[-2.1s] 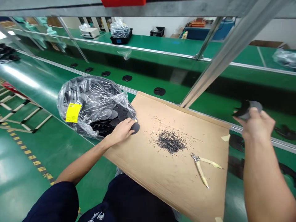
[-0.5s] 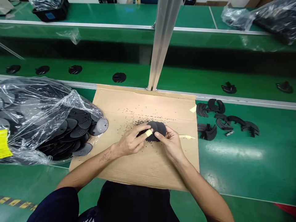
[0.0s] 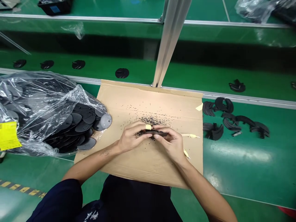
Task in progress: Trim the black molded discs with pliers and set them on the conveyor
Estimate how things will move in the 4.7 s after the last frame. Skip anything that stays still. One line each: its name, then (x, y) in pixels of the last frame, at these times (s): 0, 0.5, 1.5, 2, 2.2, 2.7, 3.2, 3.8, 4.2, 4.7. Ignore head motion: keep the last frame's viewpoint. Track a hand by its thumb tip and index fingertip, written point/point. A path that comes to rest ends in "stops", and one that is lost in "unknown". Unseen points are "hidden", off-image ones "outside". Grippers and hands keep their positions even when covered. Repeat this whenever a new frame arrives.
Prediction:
cream-handled cutting pliers: (186, 138) (186, 138) (186, 138) (186, 138) (186, 138) (186, 138) (186, 138) (181, 143) (176, 129) (158, 134)
flat black plastic disc: (149, 132) (149, 133) (147, 139) (147, 140) (148, 140) (143, 148) (147, 142) (136, 125) (137, 128) (139, 130)
curved black molded part: (158, 133) (156, 133) (153, 141) (153, 142) (154, 141) (148, 148) (152, 142) (140, 130) stops
left hand: (151, 134)/(152, 128) (151, 135)/(153, 128) (151, 142)/(154, 133) (151, 150)/(155, 135) (142, 141)/(156, 136) (150, 144)/(151, 143) (145, 142)/(155, 138) (137, 116)/(138, 116) (142, 125)/(140, 121) (147, 135)/(145, 128)
right hand: (154, 134)/(156, 132) (154, 135)/(152, 132) (151, 141)/(148, 139) (151, 141)/(149, 140) (152, 141)/(151, 140) (152, 144)/(151, 144) (154, 141)/(153, 139) (178, 144)/(180, 132) (175, 130)/(169, 119) (156, 139)/(154, 126)

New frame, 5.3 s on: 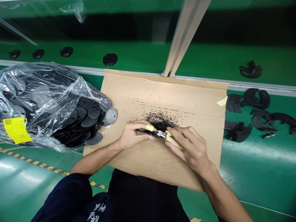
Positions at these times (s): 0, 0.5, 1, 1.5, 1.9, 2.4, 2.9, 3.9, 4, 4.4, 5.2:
cream-handled cutting pliers: (171, 139) (174, 135) (173, 138) (164, 151) (179, 139) (175, 142) (173, 144) (199, 147) (198, 147) (194, 144) (198, 144)
flat black plastic disc: (148, 133) (148, 132) (147, 128) (151, 134) (153, 135) (154, 140) (153, 142) (148, 116) (150, 115) (156, 122) (135, 118)
curved black molded part: (151, 134) (152, 133) (151, 129) (156, 135) (158, 137) (158, 142) (157, 144) (150, 116) (152, 115) (158, 123) (143, 125)
left hand: (157, 140)/(156, 130) (157, 137)/(158, 130) (155, 128)/(153, 122) (156, 136)/(160, 130) (155, 137)/(158, 130) (154, 141)/(161, 134) (155, 142)/(160, 135) (133, 92)/(148, 104) (136, 78)/(146, 91) (155, 114)/(158, 114) (134, 120)/(136, 109)
right hand: (167, 139)/(165, 126) (168, 137)/(168, 124) (168, 139)/(167, 129) (160, 150)/(159, 139) (174, 141)/(175, 128) (170, 143)/(171, 129) (169, 143)/(168, 132) (194, 148)/(195, 134) (195, 147)/(196, 135) (190, 145)/(197, 133) (152, 169)/(150, 165)

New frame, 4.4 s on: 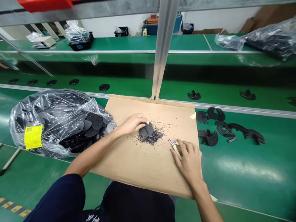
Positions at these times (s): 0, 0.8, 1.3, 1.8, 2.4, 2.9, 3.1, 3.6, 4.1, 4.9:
flat black plastic disc: (146, 129) (127, 125) (112, 136) (99, 155) (144, 153) (141, 87) (132, 87) (120, 89) stops
curved black molded part: (148, 131) (132, 130) (118, 140) (107, 157) (147, 156) (142, 87) (133, 87) (120, 89) stops
flat black plastic disc: (111, 128) (111, 128) (111, 128) (111, 128) (111, 128) (111, 128) (111, 128) (111, 126) (135, 131) (147, 134)
curved black molded part: (194, 96) (194, 96) (194, 96) (194, 96) (194, 96) (189, 95) (184, 95) (202, 86) (150, 134) (153, 134)
left hand: (145, 124)/(148, 124) (130, 124)/(132, 118) (118, 128)/(117, 120) (112, 137)/(116, 132) (147, 147)/(147, 145) (139, 88)/(138, 89) (134, 87)/(134, 86) (111, 126)/(111, 126) (134, 129)/(136, 125) (140, 133)/(145, 132)
right hand: (173, 148)/(177, 138) (143, 170)/(142, 167) (149, 150)/(148, 140) (139, 135)/(138, 126) (148, 148)/(147, 148) (184, 95)/(184, 94) (182, 94)/(182, 95) (200, 83)/(199, 78) (149, 131)/(148, 128) (151, 134)/(148, 133)

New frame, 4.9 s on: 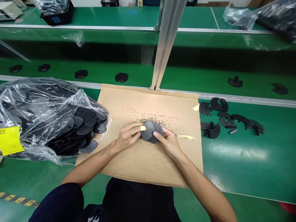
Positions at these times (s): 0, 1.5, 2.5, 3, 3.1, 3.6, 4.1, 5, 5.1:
cream-handled cutting pliers: (184, 138) (184, 138) (184, 138) (184, 138) (184, 138) (184, 138) (184, 138) (174, 129) (164, 129)
flat black plastic disc: (148, 130) (145, 135) (146, 141) (144, 142) (145, 144) (140, 148) (140, 147) (138, 131) (137, 131)
curved black molded part: (157, 133) (151, 135) (150, 142) (151, 143) (151, 143) (145, 145) (145, 145) (141, 132) (141, 131)
left hand: (140, 129)/(146, 128) (147, 137)/(148, 132) (147, 143)/(151, 134) (143, 149)/(151, 136) (139, 139)/(151, 138) (146, 143)/(146, 141) (142, 138)/(147, 141) (145, 134)/(146, 128) (145, 134)/(146, 127)
right hand: (154, 131)/(149, 129) (150, 138)/(148, 135) (148, 141)/(146, 143) (147, 143)/(148, 143) (147, 145)/(148, 143) (148, 144)/(145, 142) (148, 143)/(148, 144) (173, 131)/(167, 124) (162, 130)/(158, 124)

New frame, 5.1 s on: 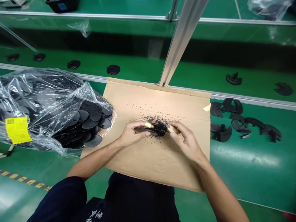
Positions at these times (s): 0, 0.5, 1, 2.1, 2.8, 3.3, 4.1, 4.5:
cream-handled cutting pliers: (172, 130) (167, 133) (167, 134) (164, 140) (172, 137) (170, 137) (171, 134) (173, 132)
flat black plastic disc: (143, 129) (148, 126) (148, 128) (154, 129) (155, 133) (155, 134) (155, 136) (151, 129)
curved black molded part: (148, 131) (151, 127) (151, 129) (158, 129) (158, 134) (159, 135) (159, 136) (157, 129)
left hand: (152, 133)/(153, 127) (152, 134)/(154, 127) (152, 135)/(154, 129) (153, 130)/(151, 124) (152, 134)/(157, 130) (153, 135)/(157, 131) (151, 137)/(159, 131) (151, 130)/(152, 126)
right hand: (171, 131)/(166, 124) (164, 138)/(163, 126) (163, 138)/(162, 125) (159, 143)/(158, 133) (167, 139)/(168, 127) (166, 138)/(168, 129) (167, 135)/(168, 124) (169, 132)/(171, 122)

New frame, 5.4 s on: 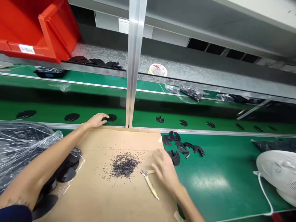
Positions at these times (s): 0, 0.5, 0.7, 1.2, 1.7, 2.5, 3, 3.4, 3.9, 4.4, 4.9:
cream-handled cutting pliers: (149, 179) (149, 179) (149, 179) (149, 179) (149, 179) (149, 179) (149, 179) (149, 179) (149, 179) (149, 179) (142, 171)
flat black plastic disc: (110, 117) (97, 117) stops
curved black molded part: (111, 117) (97, 117) stops
flat black plastic disc: hidden hidden hidden (69, 153) (107, 160) (118, 163) (115, 165) (117, 167) (115, 168) (114, 168) (112, 167)
curved black molded part: (160, 120) (156, 125) (154, 127) (148, 136) (116, 163) (126, 164) (122, 168) (123, 170) (124, 169) (120, 168) (118, 167)
left hand: (109, 121)/(109, 119) (20, 201)/(41, 186) (44, 180)/(51, 178) (69, 146)/(73, 146) (105, 156)/(104, 150) (119, 161)/(120, 152) (120, 167)/(122, 157) (118, 169)/(121, 159) (119, 171)/(123, 159) (119, 172)/(121, 163) (119, 167)/(119, 161)

